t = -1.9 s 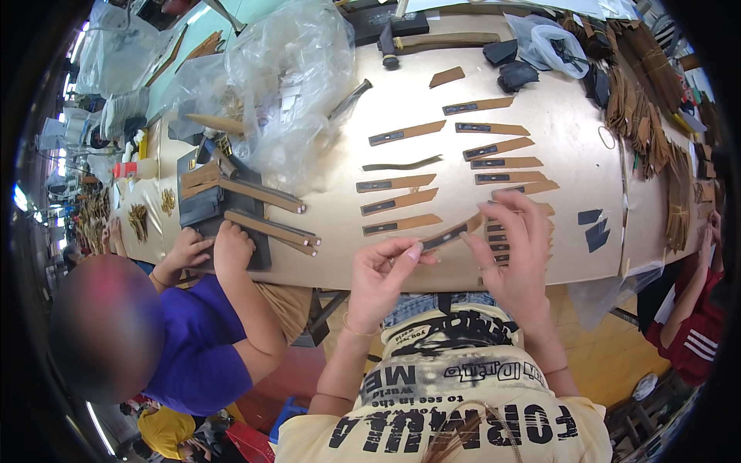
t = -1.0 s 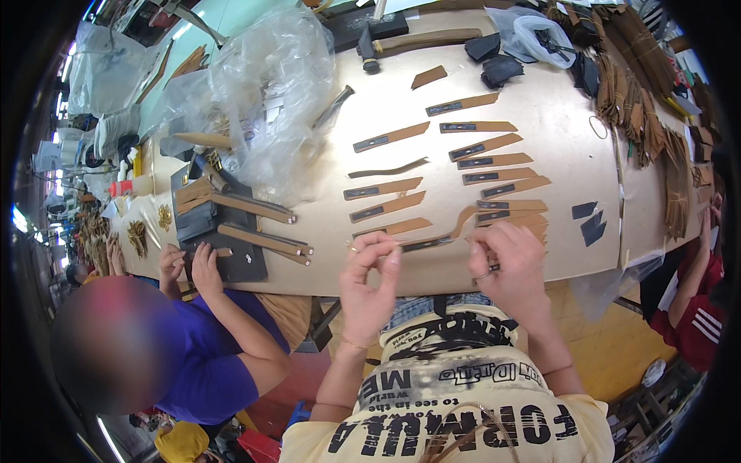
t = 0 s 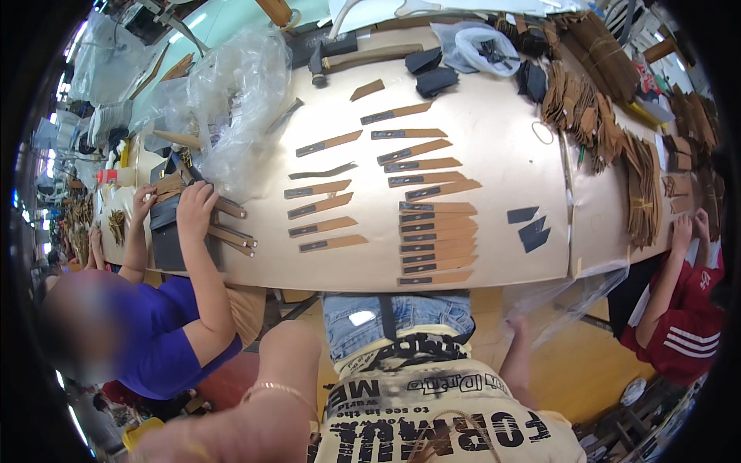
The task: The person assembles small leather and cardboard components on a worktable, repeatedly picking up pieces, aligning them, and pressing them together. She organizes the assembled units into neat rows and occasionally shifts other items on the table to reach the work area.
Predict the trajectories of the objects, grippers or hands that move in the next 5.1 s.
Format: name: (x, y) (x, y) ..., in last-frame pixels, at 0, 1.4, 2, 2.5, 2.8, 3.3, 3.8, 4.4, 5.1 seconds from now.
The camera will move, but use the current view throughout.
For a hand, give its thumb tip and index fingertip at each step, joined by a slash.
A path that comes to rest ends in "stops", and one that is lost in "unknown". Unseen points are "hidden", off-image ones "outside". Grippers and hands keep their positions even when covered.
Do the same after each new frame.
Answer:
left hand: outside (439, 274)/(424, 223) (390, 236)/(362, 188) (365, 198)/(334, 163) (376, 240)/(348, 197) (375, 267)/(352, 239) (434, 290)/(424, 246) (448, 279)/(450, 227) (444, 300)/(457, 251)
right hand: (509, 307)/(512, 303) (435, 219)/(437, 193) (461, 210)/(458, 180) (502, 206)/(503, 180) (532, 218)/(534, 201) (576, 246)/(583, 243) (536, 214)/(545, 214) (550, 218)/(553, 219) (610, 298)/(609, 293)

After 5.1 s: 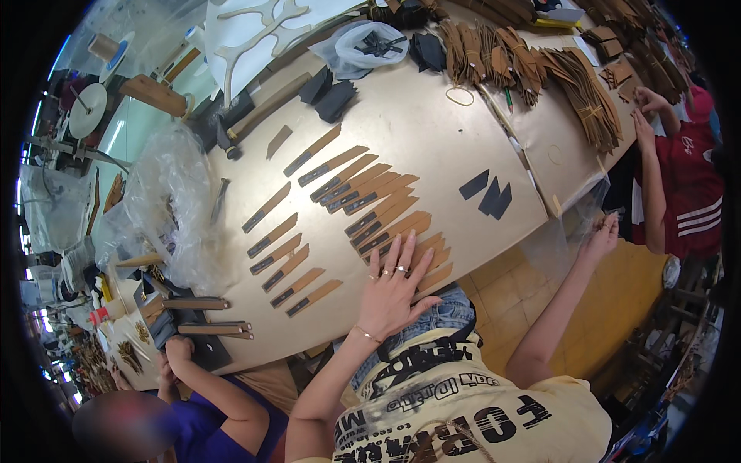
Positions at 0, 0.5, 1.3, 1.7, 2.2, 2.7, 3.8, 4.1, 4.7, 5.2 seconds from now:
stack of black pieces: (336, 101) (336, 101) (336, 101) (336, 101) (336, 101) (336, 101) (336, 101) (336, 101) (331, 102) (333, 140)
left hand: (441, 299)/(430, 249) (442, 298)/(431, 248) (398, 256)/(362, 214) (377, 289)/(339, 263) (371, 292)/(339, 277) (368, 294)/(338, 278) (349, 290)/(325, 277) (335, 291)/(313, 278) (333, 212)/(320, 185) (288, 135)/(353, 133)
right hand: (603, 211)/(601, 207) (546, 241)/(551, 243) (542, 149)/(550, 138) (436, 71)/(438, 61) (407, 49)/(419, 47) (444, 55)/(447, 49) (515, 175)/(526, 156) (370, 113)/(358, 84) (351, 105)/(342, 92) (366, 146)/(348, 127)

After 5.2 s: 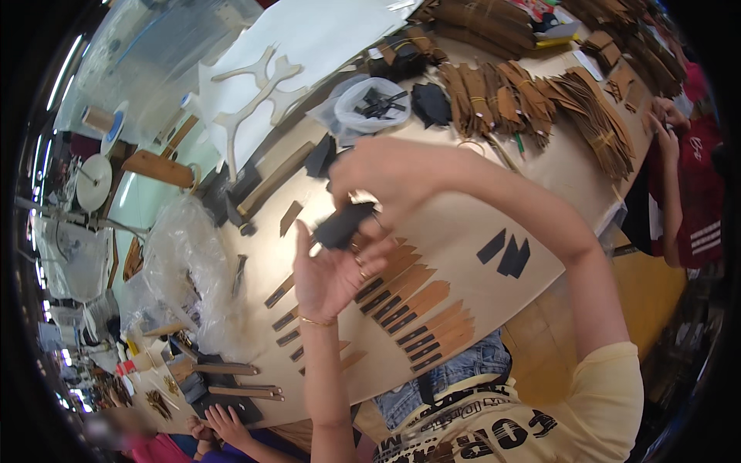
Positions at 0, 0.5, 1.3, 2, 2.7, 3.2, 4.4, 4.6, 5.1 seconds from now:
stack of black pieces: (344, 225) (383, 282) (379, 255) (397, 264) (404, 274) (383, 272) (407, 286) (390, 280) (397, 282)
small black angled piece: hidden hidden (423, 252) (433, 191) stops
small black angled piece: hidden hidden hidden hidden hidden (446, 231) (425, 196) stops
small black angled piece: hidden hidden hidden hidden hidden hidden hidden (440, 263) (463, 217)
left hand: (298, 219)/(363, 213) (358, 273)/(397, 261) (363, 252)/(389, 239) (387, 264)/(408, 244) (395, 276)/(417, 262) (370, 275)/(392, 257) (400, 294)/(414, 269) (378, 286)/(399, 265) (384, 287)/(402, 264)
right hand: (378, 225)/(358, 205) (400, 283)/(395, 246) (434, 249)/(442, 243) (417, 266)/(407, 233) (424, 276)/(425, 261) (470, 229)/(471, 216) (425, 298)/(426, 281) (452, 264)/(459, 252) (471, 211)/(483, 195)

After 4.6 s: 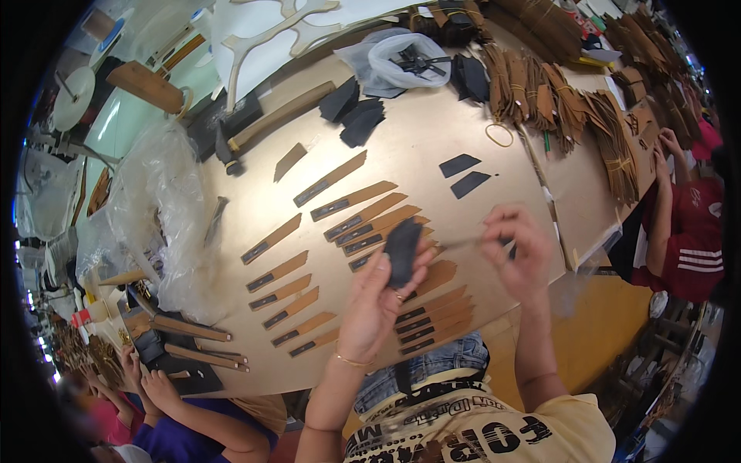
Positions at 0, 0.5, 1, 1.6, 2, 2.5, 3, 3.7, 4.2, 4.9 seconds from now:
stack of black pieces: (402, 252) (410, 255) (423, 267) (386, 261) (408, 265) (388, 266) (395, 272) (390, 276) (367, 292) (375, 294)
small black angled piece: (460, 166) (460, 166) (460, 166) (439, 145) stops
small black angled piece: (462, 243) (483, 199) (470, 184) stops
small black angled piece: hidden hidden hidden hidden hidden (431, 199) (432, 134) stops
small black angled piece: hidden hidden hidden hidden hidden hidden hidden (434, 207) (415, 117) (430, 119)
left hand: (386, 256)/(408, 237) (396, 259)/(413, 237) (408, 272)/(428, 251) (367, 265)/(391, 242) (388, 271)/(406, 244) (369, 270)/(393, 247) (376, 278)/(398, 251) (376, 284)/(395, 258) (351, 299)/(371, 275) (360, 302)/(379, 277)
right hand: (470, 246)/(480, 235) (491, 195)/(506, 182) (439, 274)/(451, 261) (447, 143)/(449, 131) (420, 270)/(418, 241) (456, 202)/(463, 195) (436, 181)/(439, 152) (458, 195)/(465, 190) (422, 110)/(430, 104) (442, 126)/(454, 114)

